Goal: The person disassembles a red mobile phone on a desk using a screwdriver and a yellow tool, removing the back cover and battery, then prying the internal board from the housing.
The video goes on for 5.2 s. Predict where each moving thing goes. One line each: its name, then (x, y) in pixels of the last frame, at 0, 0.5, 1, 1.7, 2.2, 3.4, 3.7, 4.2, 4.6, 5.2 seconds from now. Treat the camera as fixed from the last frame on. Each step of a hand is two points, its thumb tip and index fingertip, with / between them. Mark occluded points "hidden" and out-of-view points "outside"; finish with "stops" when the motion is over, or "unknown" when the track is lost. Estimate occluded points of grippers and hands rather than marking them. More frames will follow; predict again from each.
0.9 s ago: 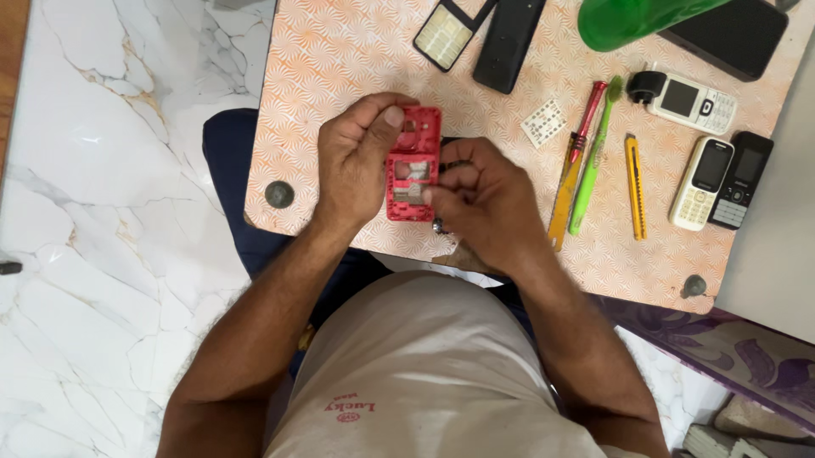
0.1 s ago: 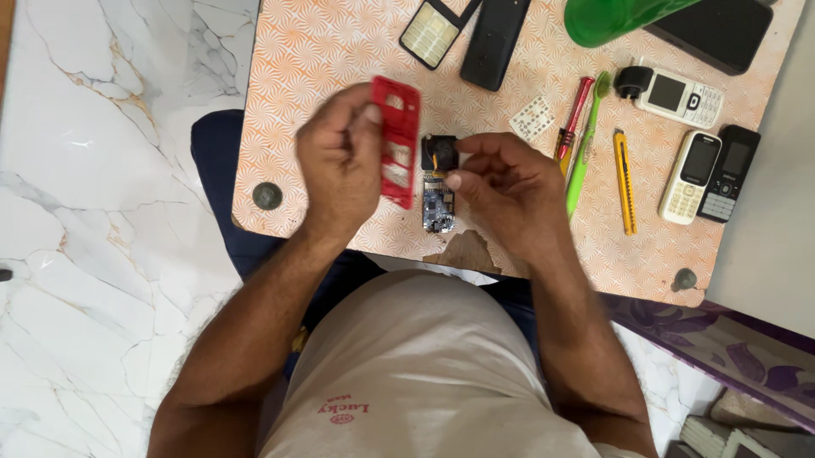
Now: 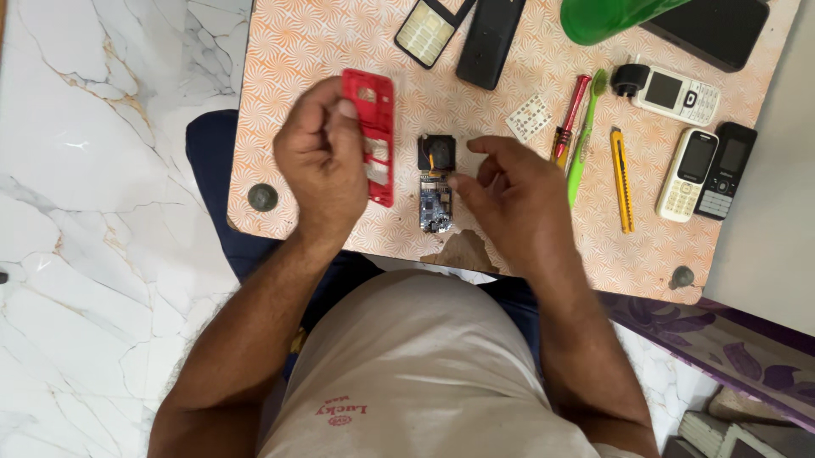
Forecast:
red phone housing: (371, 136) (390, 146) (404, 160) (403, 139) (390, 140) (389, 114) (393, 114) (397, 124) (385, 129) (385, 129)
phone circuit board with black speaker: (436, 183) (436, 183) (436, 183) (436, 183) (436, 183) (436, 183) (436, 183) (436, 183) (436, 183) (525, 152)
left hand: (345, 100)/(354, 85) (360, 114)/(363, 87) (385, 136)/(386, 121) (423, 153)/(402, 98) (383, 134)/(391, 91) (402, 124)/(377, 91) (413, 128)/(395, 98) (413, 146)/(398, 118) (442, 192)/(446, 174) (454, 209)/(461, 187)
right hand: (450, 185)/(468, 148) (431, 178)/(462, 127) (464, 83)/(519, 49) (490, 137)/(527, 128) (484, 213)/(501, 217) (492, 183)/(518, 175) (447, 202)/(489, 158) (502, 192)/(515, 185) (502, 188)/(517, 170) (486, 185)/(494, 159)

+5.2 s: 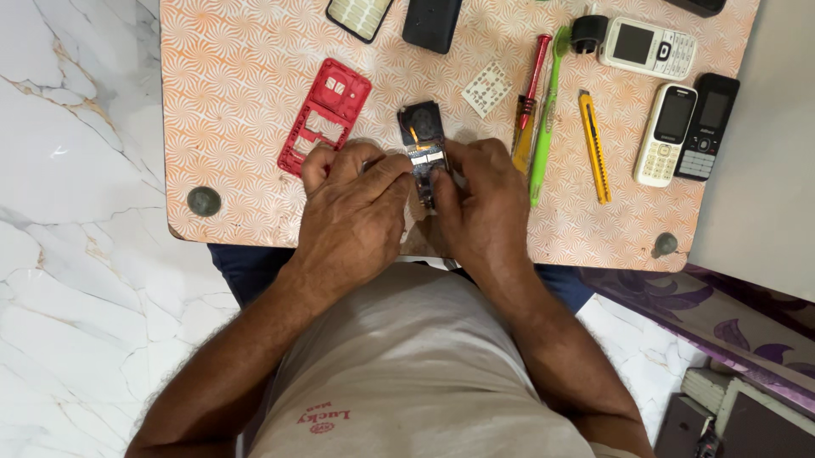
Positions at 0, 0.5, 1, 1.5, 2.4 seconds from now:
phone circuit board with black speaker: (427, 154) (426, 155) (428, 157) (432, 158) (425, 171)
left hand: (403, 205)/(409, 180) (401, 207)/(407, 182) (399, 208)/(405, 192) (402, 179)/(393, 122) (406, 164)/(414, 144)
right hand: (439, 175)/(444, 144) (433, 159)/(443, 149) (440, 155)/(445, 154) (449, 162)/(457, 157) (430, 172)/(440, 130)

